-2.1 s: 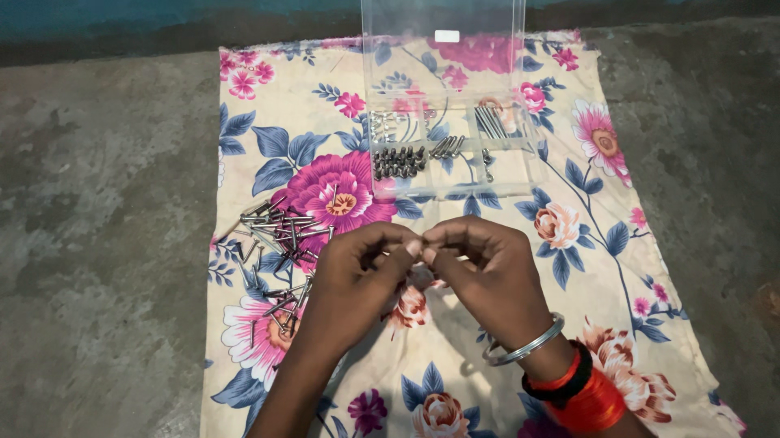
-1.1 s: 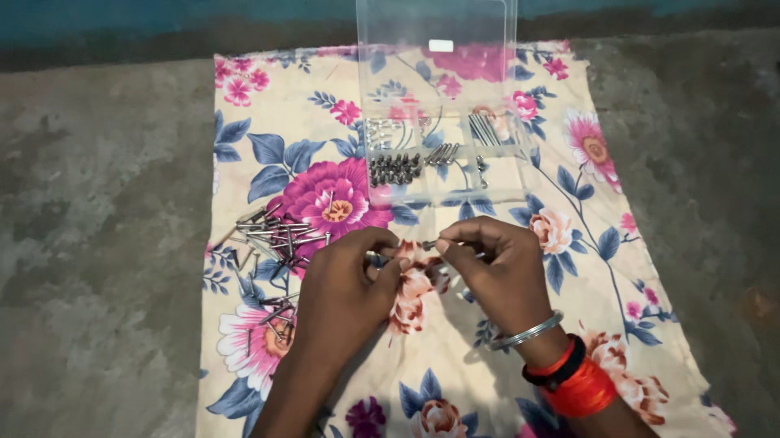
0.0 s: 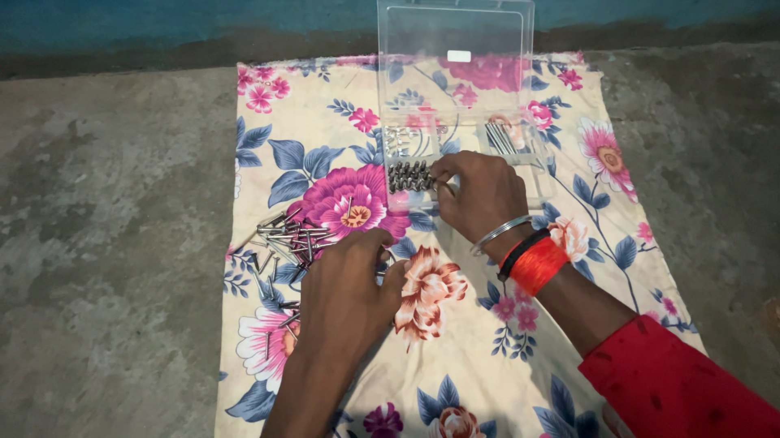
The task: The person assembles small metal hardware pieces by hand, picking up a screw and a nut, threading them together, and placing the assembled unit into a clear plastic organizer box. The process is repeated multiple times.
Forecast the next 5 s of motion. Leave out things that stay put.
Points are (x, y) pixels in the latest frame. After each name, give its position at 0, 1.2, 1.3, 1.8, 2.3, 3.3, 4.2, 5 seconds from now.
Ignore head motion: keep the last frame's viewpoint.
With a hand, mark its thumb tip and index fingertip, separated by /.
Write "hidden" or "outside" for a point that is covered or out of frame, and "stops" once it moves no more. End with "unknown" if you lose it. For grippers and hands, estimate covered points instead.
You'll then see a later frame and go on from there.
left hand: (403, 267)/(387, 240) (403, 271)/(388, 244) (404, 272)/(389, 245) (403, 274)/(388, 249) (387, 262)/(377, 238) (321, 313)/(319, 280) (303, 285)/(303, 271) (351, 261)/(339, 252)
right hand: (443, 185)/(437, 174) (442, 189)/(441, 183) (442, 189)/(440, 182) (440, 187)/(439, 180) (476, 208)/(481, 200) (457, 279)/(453, 267) (442, 285)/(443, 278) (438, 291)/(439, 281)

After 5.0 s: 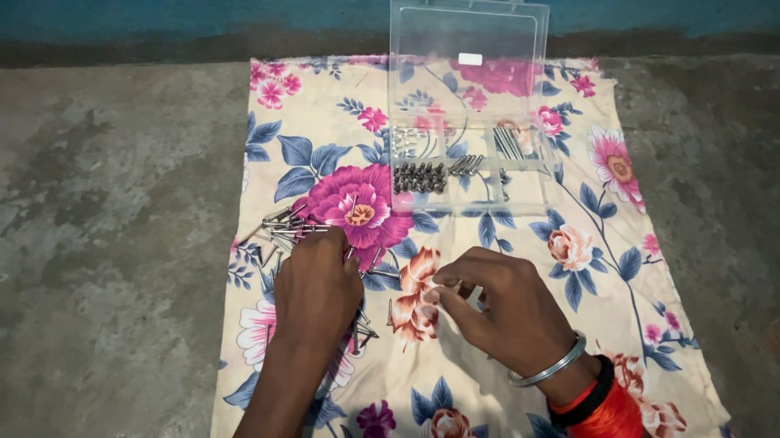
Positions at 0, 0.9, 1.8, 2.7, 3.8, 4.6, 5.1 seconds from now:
silver machine screw: hidden hidden (384, 270) (425, 247) (442, 251) (439, 261) (429, 265)
left hand: (353, 260)/(342, 251) (346, 257)/(337, 250) (370, 278)/(372, 279) (429, 254)/(434, 241) (436, 273)/(439, 246) (430, 265)/(448, 247) (434, 267)/(443, 254)
right hand: (437, 295)/(439, 285) (434, 294)/(435, 287) (435, 297)/(437, 285) (437, 269)/(435, 252) (457, 252)/(446, 248) (448, 259)/(423, 243) (441, 265)/(426, 248)

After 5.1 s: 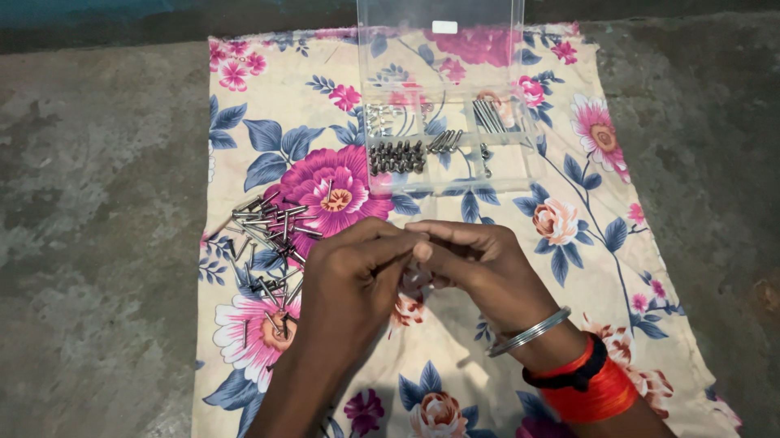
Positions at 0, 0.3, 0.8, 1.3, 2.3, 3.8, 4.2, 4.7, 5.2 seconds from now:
silver machine screw: (410, 249) (405, 251) (395, 256) (437, 225) (408, 237) (421, 243) (416, 242) (419, 234) (423, 233)
left hand: (415, 251)/(424, 237) (412, 252)/(418, 237) (413, 263)/(412, 246) (392, 250)/(397, 232) (404, 239)/(411, 248) (402, 248)/(409, 243) (407, 252)/(416, 227) (399, 242)/(404, 229) (407, 244)/(411, 241)
right hand: (423, 249)/(408, 231) (419, 253)/(404, 237) (416, 258)/(411, 242) (454, 232)/(446, 227) (414, 255)/(400, 263) (431, 253)/(419, 267) (429, 251)/(412, 257) (451, 237)/(430, 229) (448, 238)/(436, 227)

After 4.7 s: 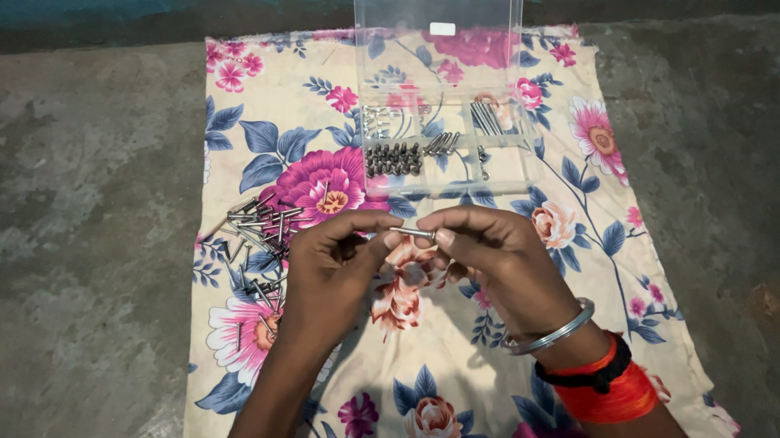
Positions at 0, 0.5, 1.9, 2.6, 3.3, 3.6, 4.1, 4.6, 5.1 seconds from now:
silver machine screw: (413, 232) (418, 232) (414, 229) (427, 237) (416, 234) (417, 232) (413, 227) (481, 147) (465, 143)
left hand: (394, 240)/(399, 227) (402, 242)/(406, 240) (394, 239)/(395, 242) (425, 267)/(428, 268) (401, 247)/(406, 237) (399, 243)/(401, 231) (399, 244)/(402, 230) (393, 241)/(387, 206) (392, 236)/(386, 210)
right hand: (445, 236)/(425, 227) (442, 236)/(431, 225) (439, 232)/(423, 225) (435, 234)/(427, 224) (430, 239)/(426, 227) (440, 233)/(431, 221) (432, 229)/(425, 213) (494, 147)/(497, 138) (478, 143)/(474, 133)

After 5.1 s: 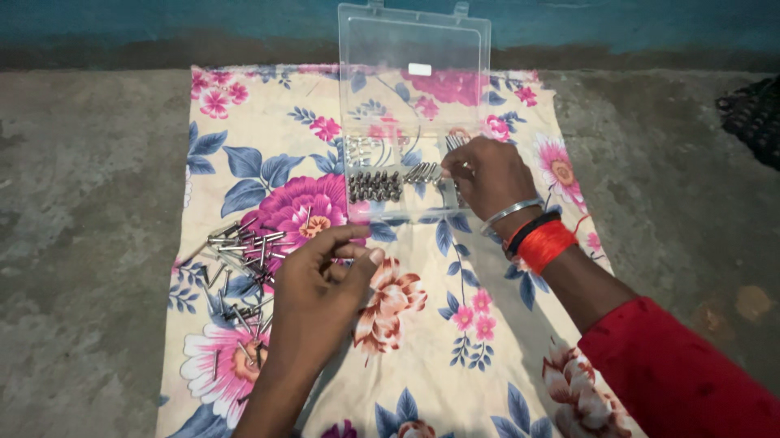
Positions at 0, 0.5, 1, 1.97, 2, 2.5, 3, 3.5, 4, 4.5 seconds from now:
left hand: (375, 260)/(369, 235) (377, 258)/(371, 241) (376, 262)/(369, 246) (375, 264)/(371, 249) (374, 265)/(371, 249) (307, 225)/(313, 219) (357, 289)/(345, 269) (342, 290)/(334, 288) (325, 294)/(319, 281) (325, 289)/(314, 271)
right hand: (452, 174)/(448, 164) (451, 169)/(447, 164) (454, 173)/(449, 152) (447, 180)/(446, 163) (447, 180)/(446, 162) (467, 229)/(475, 210) (442, 296)/(447, 280) (417, 301)/(419, 287) (421, 293)/(422, 286) (416, 301)/(417, 285)

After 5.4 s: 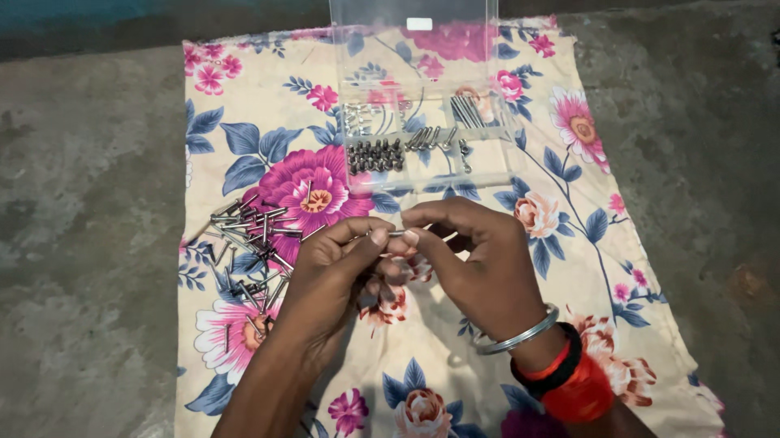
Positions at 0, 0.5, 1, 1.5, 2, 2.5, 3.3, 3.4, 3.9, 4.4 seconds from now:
left hand: (382, 232)/(397, 237) (386, 232)/(401, 242) (369, 224)/(389, 216) (385, 237)/(402, 219) (382, 233)/(393, 215) (385, 235)/(390, 219) (386, 238)/(393, 224) (386, 239)/(392, 224) (390, 238)/(396, 227) (385, 239)/(394, 231)
right hand: (415, 237)/(406, 218) (408, 237)/(399, 222) (417, 230)/(415, 217) (421, 226)/(414, 215) (420, 228)/(412, 211) (404, 241)/(399, 225) (413, 234)/(399, 235) (413, 233)/(400, 236) (416, 236)/(398, 236) (421, 237)/(392, 218)

